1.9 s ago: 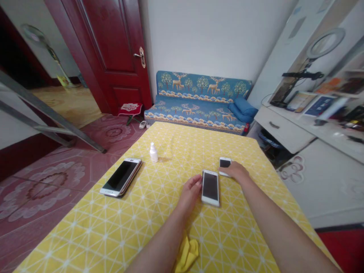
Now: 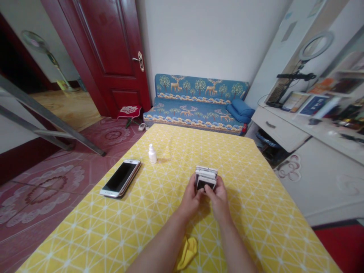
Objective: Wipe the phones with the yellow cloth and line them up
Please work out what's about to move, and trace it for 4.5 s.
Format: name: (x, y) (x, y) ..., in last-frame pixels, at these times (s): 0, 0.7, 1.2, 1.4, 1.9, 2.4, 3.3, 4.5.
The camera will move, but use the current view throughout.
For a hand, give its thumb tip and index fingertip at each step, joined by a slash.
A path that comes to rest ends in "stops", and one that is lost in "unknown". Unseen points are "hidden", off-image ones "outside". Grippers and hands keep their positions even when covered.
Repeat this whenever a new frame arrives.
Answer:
small white phone: (206, 184) (184, 184) (147, 187) (145, 185) (144, 185) (144, 187) (192, 193) (199, 208)
medium white phone: (206, 174) (181, 174) (148, 178) (139, 188) stops
large white phone: (206, 169) (187, 165) hidden hidden hidden hidden (140, 203) (140, 203)
yellow cloth: (187, 253) (187, 253) (187, 253) (187, 253) (187, 253) (187, 253) (218, 193) (205, 193)
right hand: (206, 184)/(209, 175) (204, 185)/(206, 177) (200, 186)/(202, 178) (200, 186)/(201, 180) (199, 186)/(199, 182) (198, 188)/(197, 184) (219, 192)/(221, 186) (209, 197)/(202, 187)

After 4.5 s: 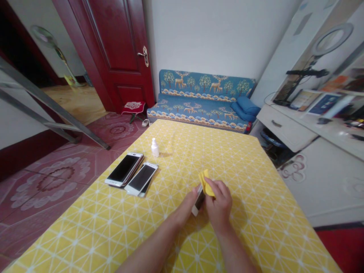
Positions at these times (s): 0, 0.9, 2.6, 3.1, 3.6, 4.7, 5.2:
small white phone: (200, 199) (195, 188) hidden (195, 190) (186, 178) (221, 163) (223, 163)
yellow cloth: (206, 184) (189, 205) (179, 199) (205, 182) (186, 227) (186, 227) (183, 224)
left hand: (194, 186)/(210, 190) (187, 181)/(200, 192) unknown
right hand: (209, 190)/(203, 179) (196, 208)/(188, 197) (189, 201)/(182, 194) (210, 188)/(207, 181) (196, 197)/(197, 191) (216, 168)/(220, 159) (184, 219)/(187, 206)

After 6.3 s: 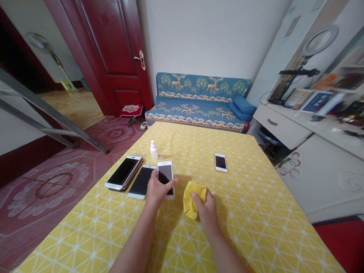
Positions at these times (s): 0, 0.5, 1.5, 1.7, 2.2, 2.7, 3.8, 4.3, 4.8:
medium white phone: (166, 178) (193, 195) (197, 186) (198, 184) (201, 196) (191, 182) (185, 186) (184, 180) (230, 169)
yellow cloth: (194, 199) (213, 188) (178, 193) (183, 188) (211, 179) (197, 182) (193, 186) (186, 223) (186, 223)
left hand: (176, 179)/(165, 170) (187, 181)/(200, 184) unknown
right hand: (194, 192)/(195, 191) (216, 188)/(216, 183) (184, 204)/(176, 196) (188, 198)/(181, 190) (213, 185)/(210, 174) (201, 195)/(193, 189) (196, 199)/(189, 191) (187, 201)/(189, 188) (235, 173)/(232, 173)

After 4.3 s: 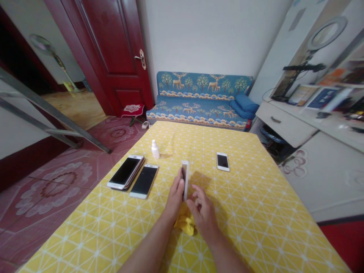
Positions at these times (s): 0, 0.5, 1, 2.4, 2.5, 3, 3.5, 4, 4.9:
medium white phone: (185, 180) (232, 168) (231, 162) stops
large white phone: (145, 180) (145, 180) (145, 180) (144, 179) (145, 179) (160, 180) (182, 186) (187, 185) (181, 185)
yellow cloth: (185, 222) (185, 222) (185, 222) (184, 211) (184, 211) (185, 211) (202, 195) (180, 206) (180, 203)
left hand: (183, 180)/(184, 173) (198, 193)/(202, 185) (198, 191)/(203, 187) (159, 180)/(152, 169) (157, 179)/(149, 170) (165, 184)/(152, 168) (182, 184)/(186, 180) (183, 182)/(194, 189) unknown
right hand: (189, 200)/(191, 187) (237, 172)/(235, 171) (235, 165)/(237, 167) (190, 203)/(188, 203) (190, 203)/(188, 203) (191, 203)/(188, 204) (205, 189)/(205, 189) (187, 201)/(182, 197) (189, 208)/(183, 201)

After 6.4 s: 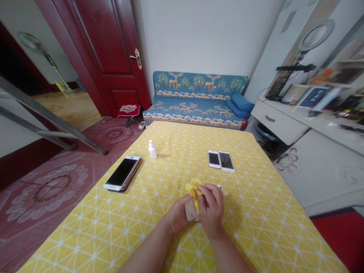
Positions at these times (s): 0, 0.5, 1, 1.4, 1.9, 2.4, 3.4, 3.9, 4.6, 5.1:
large white phone: (200, 205) (188, 185) (184, 179) (202, 184) (247, 164) (237, 165) stops
large white and rose-gold phone: (122, 172) (122, 172) (122, 172) (122, 172) (122, 172) (122, 172) (122, 172) (125, 170) (170, 171) (186, 185)
yellow cloth: (194, 190) (195, 190) (182, 229) (182, 229) (182, 229) (182, 229) (178, 218) (179, 218) (182, 215) (203, 195)
left hand: (196, 196)/(203, 196) (181, 184)/(192, 178) (190, 191)/(185, 172) (193, 205)/(196, 177) (196, 203)/(200, 183) (197, 202)/(202, 186) (134, 170)/(120, 163) (132, 175)/(116, 173) (173, 178)/(171, 177) (183, 181)/(188, 182)
right hand: (202, 193)/(198, 186) (201, 191)/(197, 187) (198, 191)/(193, 184) (208, 184)/(206, 183) (252, 163)/(252, 162) (244, 165)/(244, 164) (179, 213)/(181, 214) (179, 213)/(182, 214) (181, 209)/(182, 210) (203, 191)/(202, 195)

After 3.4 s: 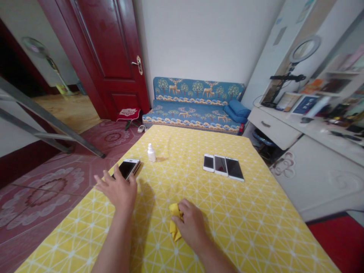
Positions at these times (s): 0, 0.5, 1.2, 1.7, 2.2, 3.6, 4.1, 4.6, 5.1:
large white and rose-gold phone: (125, 170) (124, 173) (169, 174) (183, 187) (192, 199) (184, 184) (180, 183) (190, 197) (188, 202)
yellow cloth: (176, 221) (176, 221) (179, 217) (200, 198) (207, 189) (177, 207) (190, 200) (187, 201) (211, 194)
left hand: (133, 173)/(119, 165) (131, 178)/(115, 176) (172, 180)/(170, 180) (181, 184)/(186, 185) (184, 187)/(201, 202) (171, 183)/(189, 195) (177, 183)/(181, 184) (185, 188)/(190, 181) (183, 193)/(199, 202)
right hand: (176, 216)/(179, 217) (177, 216)/(180, 217) (179, 212)/(180, 213) (200, 194)/(199, 198) (208, 186)/(208, 187) (183, 208)/(178, 215) (194, 203)/(191, 193) (193, 211)/(185, 201) (213, 193)/(210, 196)

